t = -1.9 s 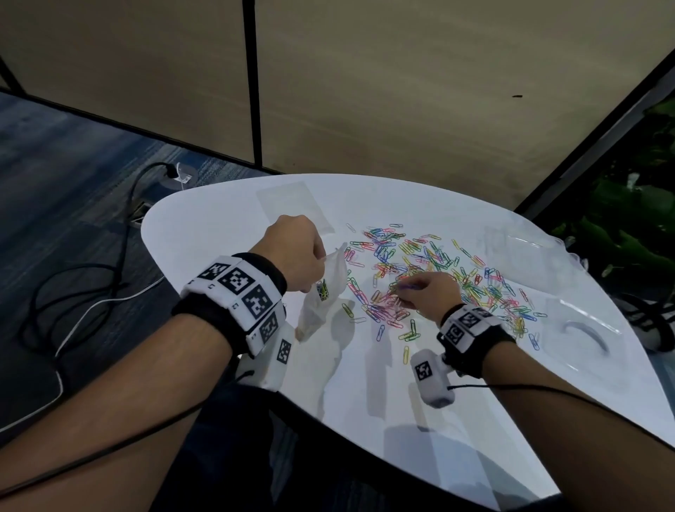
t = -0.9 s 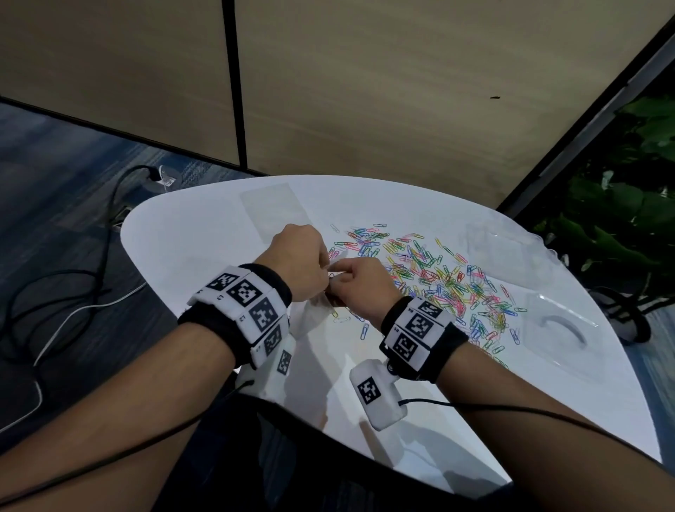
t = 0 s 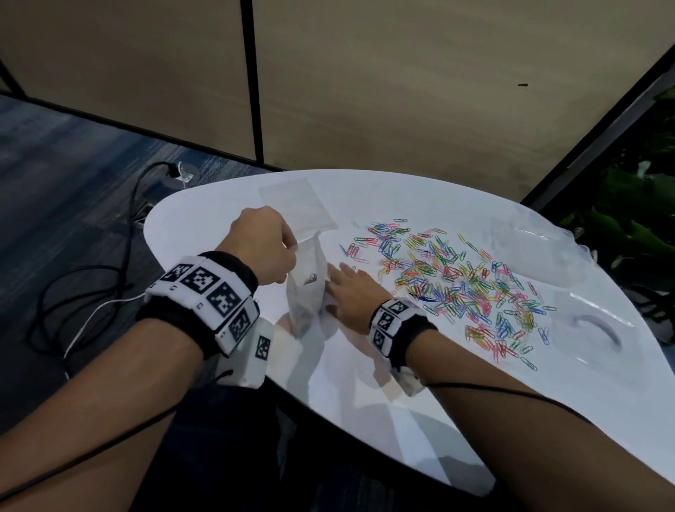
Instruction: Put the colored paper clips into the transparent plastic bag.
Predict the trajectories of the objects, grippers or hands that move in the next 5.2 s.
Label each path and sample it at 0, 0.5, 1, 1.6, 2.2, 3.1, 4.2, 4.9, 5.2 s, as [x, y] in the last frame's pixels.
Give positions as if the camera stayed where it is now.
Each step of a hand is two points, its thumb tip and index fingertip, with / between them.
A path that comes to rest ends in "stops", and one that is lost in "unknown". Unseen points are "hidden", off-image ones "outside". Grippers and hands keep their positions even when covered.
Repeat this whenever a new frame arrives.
small transparent plastic bag: [306, 285] [316, 284] [335, 284] [320, 302] [323, 305] [334, 285] [350, 308] [350, 293] [346, 296]
bunch of colored paper clips: hidden hidden [400, 272] [338, 269] hidden hidden hidden hidden hidden
left hand: [282, 247]/[296, 251] [298, 248]/[313, 255] [318, 255]/[332, 258] [330, 258]/[335, 269] [320, 259]/[335, 265] [317, 255]/[329, 259] [352, 266]/[363, 274] [338, 257]/[347, 264] [335, 257]/[345, 262]
right hand: [327, 304]/[322, 277] [372, 326]/[356, 296] [406, 278]/[401, 274] [341, 283]/[335, 268] [343, 288]/[332, 286] [392, 317]/[380, 294] [375, 276]/[364, 274] [391, 286]/[380, 275] [390, 348]/[379, 315]

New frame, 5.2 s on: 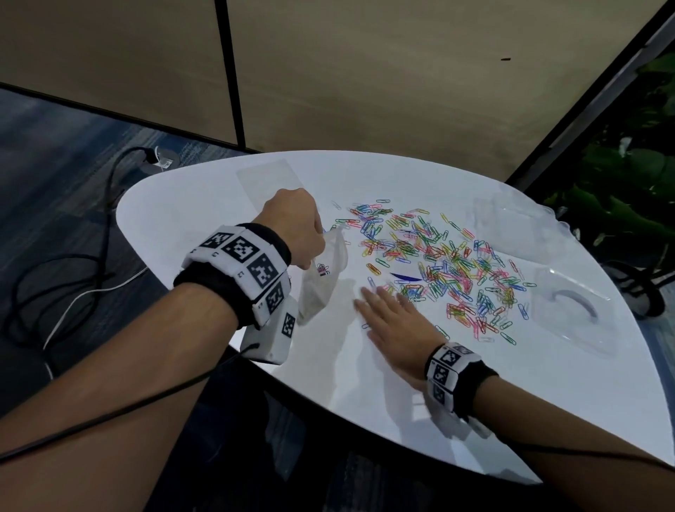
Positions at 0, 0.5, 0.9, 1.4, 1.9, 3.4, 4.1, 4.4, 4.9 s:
small transparent plastic bag: [323, 274] [331, 273] [347, 273] [389, 305] [378, 296] [365, 277] [373, 286] [369, 295] [365, 280]
bunch of colored paper clips: hidden [400, 286] [418, 238] [396, 257] [387, 255] hidden hidden hidden hidden
bunch of colored paper clips: hidden hidden hidden hidden hidden [424, 282] [416, 244] hidden hidden
left hand: [310, 236]/[321, 240] [320, 240]/[332, 244] [332, 245]/[344, 248] [388, 255]/[394, 262] [379, 243]/[392, 245] [353, 240]/[366, 242] [367, 250]/[383, 253] [374, 252]/[388, 255] [352, 241]/[362, 244]
right hand: [371, 327]/[361, 295] [411, 291]/[404, 294] [420, 236]/[415, 232] [391, 275]/[380, 267] [390, 265]/[379, 254] [431, 308]/[423, 294] [420, 249]/[416, 243] [400, 278]/[381, 261] [459, 364]/[478, 312]

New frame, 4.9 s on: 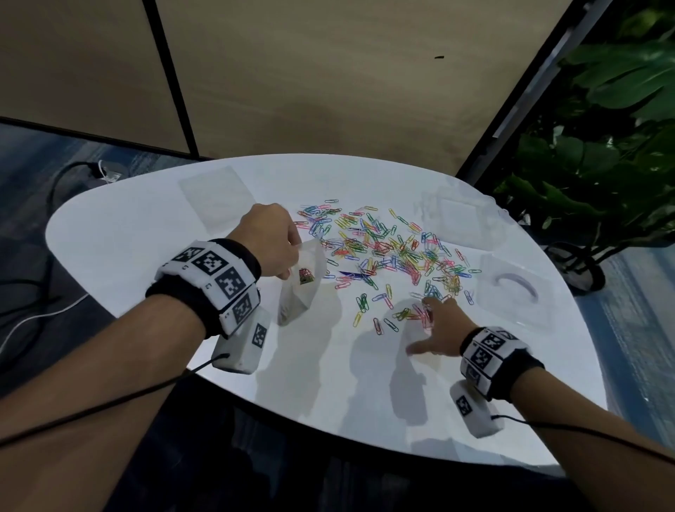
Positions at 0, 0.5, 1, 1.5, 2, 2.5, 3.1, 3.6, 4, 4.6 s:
small transparent plastic bag: [302, 281] [297, 281] [298, 283] [317, 282] [302, 294] [299, 283] [302, 282] [305, 285] [305, 292] [298, 292]
bunch of colored paper clips: hidden hidden [381, 279] [349, 242] hidden hidden hidden hidden hidden hidden
bunch of colored paper clips: hidden hidden hidden hidden hidden hidden [381, 285] [375, 246] [323, 260] hidden
left hand: [284, 244]/[297, 246] [277, 245]/[291, 246] [284, 249]/[297, 250] [305, 251]/[319, 254] [308, 250]/[320, 254] [285, 243]/[300, 249] [291, 247]/[304, 248] [299, 248]/[312, 250] [310, 249]/[316, 252] [301, 250]/[313, 250]
right hand: [406, 354]/[424, 302] [364, 289]/[373, 259] [387, 279]/[382, 285] [358, 233]/[351, 234] [323, 268]/[311, 269] [344, 281]/[338, 259] [391, 298]/[385, 297] [380, 240]/[378, 240] [327, 269]/[321, 254] [316, 270]/[310, 279]

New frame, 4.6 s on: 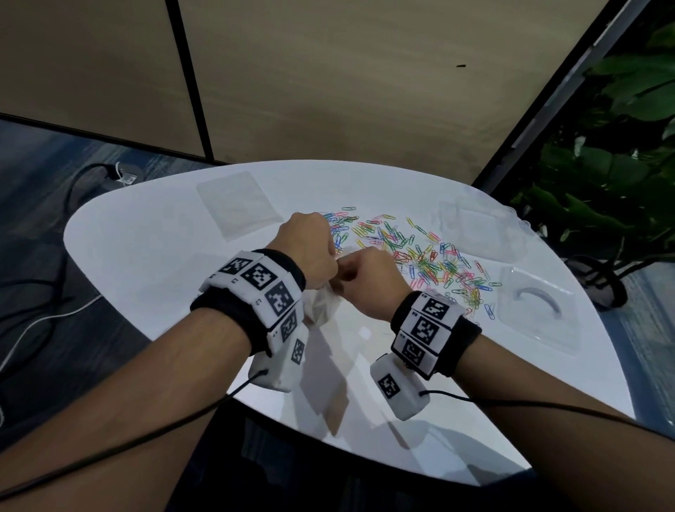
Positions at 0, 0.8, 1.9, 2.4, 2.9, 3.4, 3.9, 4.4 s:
small transparent plastic bag: [320, 304] [334, 289] [347, 313] [365, 312] [358, 300] [353, 299] [359, 301] [377, 319]
bunch of colored paper clips: hidden hidden hidden hidden hidden hidden [443, 284] [401, 297]
left hand: [324, 260]/[335, 260] [326, 254]/[340, 256] [355, 273]/[366, 283] [357, 260]/[370, 262] [339, 256]/[354, 259] [338, 256]/[351, 258] [346, 258]/[358, 261] [389, 274]/[398, 286]
right hand: [337, 281]/[331, 290] [423, 329]/[426, 298] [374, 283]/[369, 281] [391, 284]/[377, 286] [407, 351]/[388, 324] [435, 295]/[421, 271] [445, 283]/[440, 282] [403, 290]/[403, 290]

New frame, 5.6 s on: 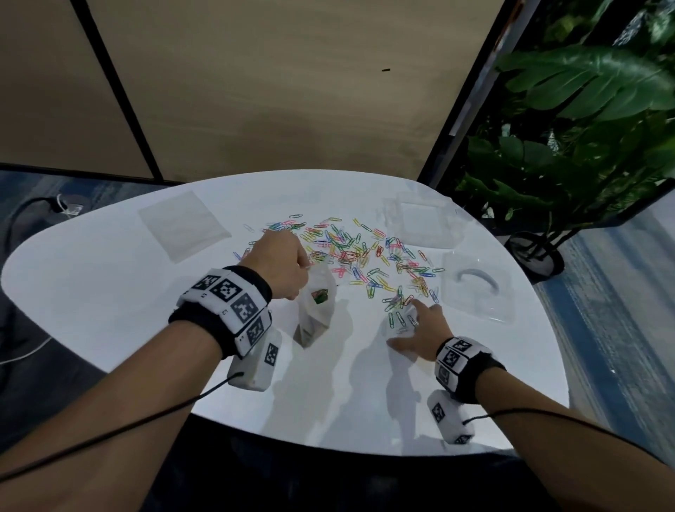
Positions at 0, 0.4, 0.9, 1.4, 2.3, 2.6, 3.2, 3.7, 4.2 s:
bunch of colored paper clips: hidden [388, 287] [395, 293] [331, 293] hidden hidden hidden hidden hidden
bunch of colored paper clips: hidden hidden hidden hidden hidden [413, 267] [386, 250] hidden hidden
left hand: [294, 268]/[307, 271] [285, 268]/[297, 272] [296, 269]/[309, 275] [319, 270]/[326, 281] [297, 263]/[312, 266] [299, 263]/[311, 263] [311, 263]/[323, 265] [314, 267]/[328, 275] [299, 262]/[311, 263]
right hand: [387, 345]/[414, 302] [382, 294]/[395, 278] [396, 289]/[401, 296] [333, 272]/[327, 274] [417, 282]/[437, 270] [411, 272]/[416, 258] [383, 256]/[382, 253] [336, 282]/[322, 286] [408, 299]/[419, 284]

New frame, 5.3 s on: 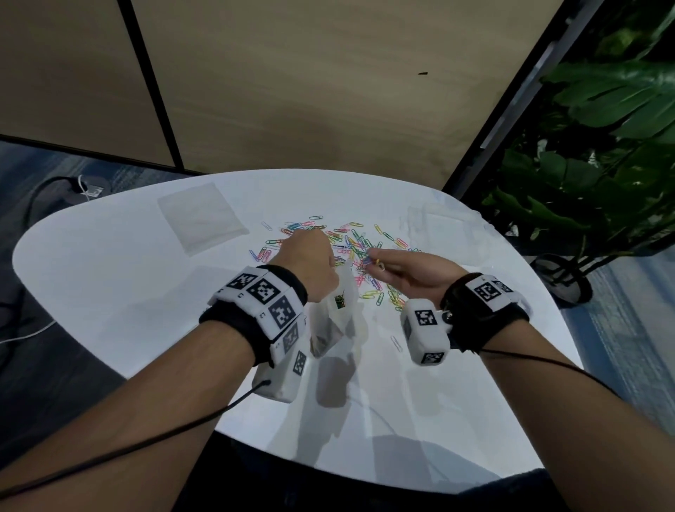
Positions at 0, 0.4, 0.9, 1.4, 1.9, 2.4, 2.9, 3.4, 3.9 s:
small transparent plastic bag: [333, 309] [328, 319] [324, 306] [322, 307] [324, 306] [325, 316] [325, 313] [310, 307] [309, 307]
bunch of colored paper clips: hidden hidden hidden hidden [414, 281] [349, 283] hidden hidden hidden
bunch of colored paper clips: hidden hidden hidden hidden hidden hidden hidden [404, 306] [386, 285]
left hand: [321, 269]/[334, 271] [322, 268]/[333, 278] [315, 265]/[323, 271] [310, 267]/[316, 270] [315, 265]/[327, 270] [326, 270]/[337, 272] [319, 267]/[335, 275] [293, 264]/[309, 269] [290, 265]/[306, 270]
right hand: [373, 254]/[368, 255] [345, 287]/[332, 280] [416, 281]/[418, 271] [402, 278]/[401, 251] [417, 275]/[416, 284] [351, 291]/[346, 286] [355, 287]/[330, 281] [405, 361]/[420, 297] [375, 298]/[392, 271]

